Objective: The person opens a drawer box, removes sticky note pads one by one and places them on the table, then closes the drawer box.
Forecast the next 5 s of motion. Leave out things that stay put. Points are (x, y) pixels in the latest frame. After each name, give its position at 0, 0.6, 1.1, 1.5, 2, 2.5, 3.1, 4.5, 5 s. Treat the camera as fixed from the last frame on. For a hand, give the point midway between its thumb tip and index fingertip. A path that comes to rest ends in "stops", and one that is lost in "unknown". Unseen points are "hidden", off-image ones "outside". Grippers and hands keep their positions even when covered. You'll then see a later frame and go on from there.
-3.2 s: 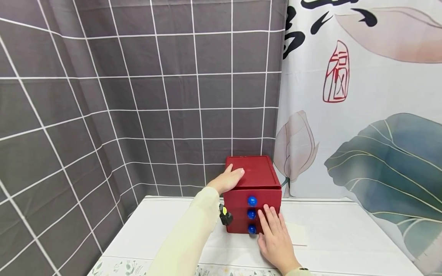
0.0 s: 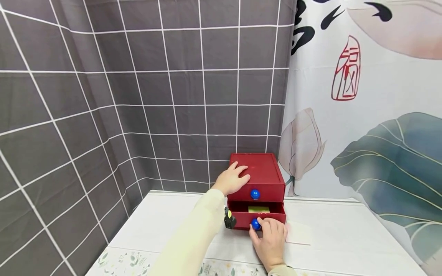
yellow-green sticky note pad: (259, 209) (259, 209) (259, 209) (259, 209) (259, 209) (259, 209) (256, 220) (260, 215) (261, 207)
right hand: (258, 224) (259, 230) (259, 236) (259, 237) (263, 223) (259, 220) (263, 224) (265, 222) (269, 208)

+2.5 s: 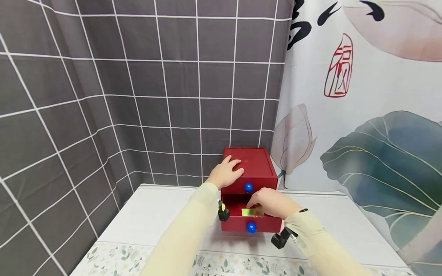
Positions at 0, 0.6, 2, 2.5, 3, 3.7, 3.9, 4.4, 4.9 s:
yellow-green sticky note pad: (252, 212) (253, 213) (257, 209) (258, 201) (265, 200) (279, 195) (289, 193) (296, 197) (291, 204)
right hand: (253, 213) (256, 217) (258, 215) (262, 202) (275, 199) (291, 195) (301, 194) (308, 197) (301, 206)

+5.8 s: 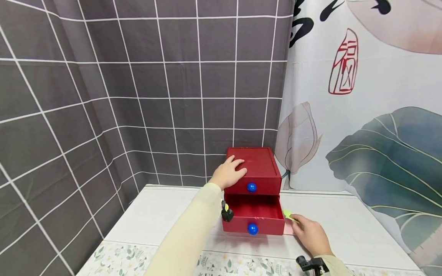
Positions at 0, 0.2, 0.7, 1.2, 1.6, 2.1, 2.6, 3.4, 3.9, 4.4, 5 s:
red drawer with blue knob: (253, 219) (253, 219) (253, 219) (253, 219) (253, 219) (253, 219) (251, 218) (253, 214) (252, 210) (252, 208) (252, 204)
right hand: (296, 221) (294, 223) (291, 226) (293, 219) (296, 214) (279, 215) (254, 228) (251, 225) (255, 217) (255, 215) (255, 213)

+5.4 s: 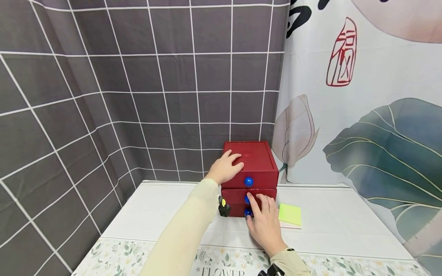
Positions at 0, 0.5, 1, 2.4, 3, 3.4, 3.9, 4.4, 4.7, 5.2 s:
red drawer with blue knob: (247, 212) (247, 212) (247, 212) (247, 212) (249, 210) (249, 212) (250, 214) (250, 218) stops
right hand: (251, 206) (251, 205) (249, 204) (249, 214) (249, 212) (250, 214) (250, 219) (251, 224) (251, 226) (251, 229)

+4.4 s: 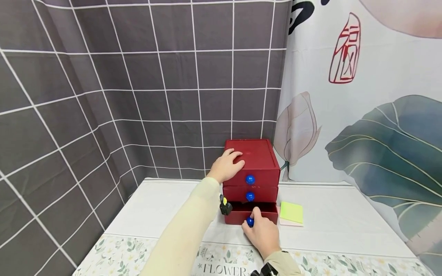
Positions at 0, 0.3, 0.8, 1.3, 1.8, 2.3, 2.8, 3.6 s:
red drawer with blue knob: (251, 215) (251, 217) (251, 219) (251, 221) (252, 224) (252, 225) stops
right hand: (252, 221) (252, 224) (252, 227) (252, 231) (253, 236) (253, 240) (253, 243) (253, 244)

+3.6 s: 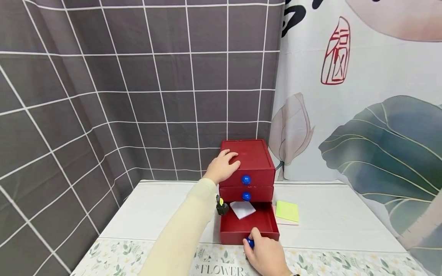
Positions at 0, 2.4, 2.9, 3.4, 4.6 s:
pale blue sticky note pad: (242, 209) hidden hidden (239, 217) (249, 215)

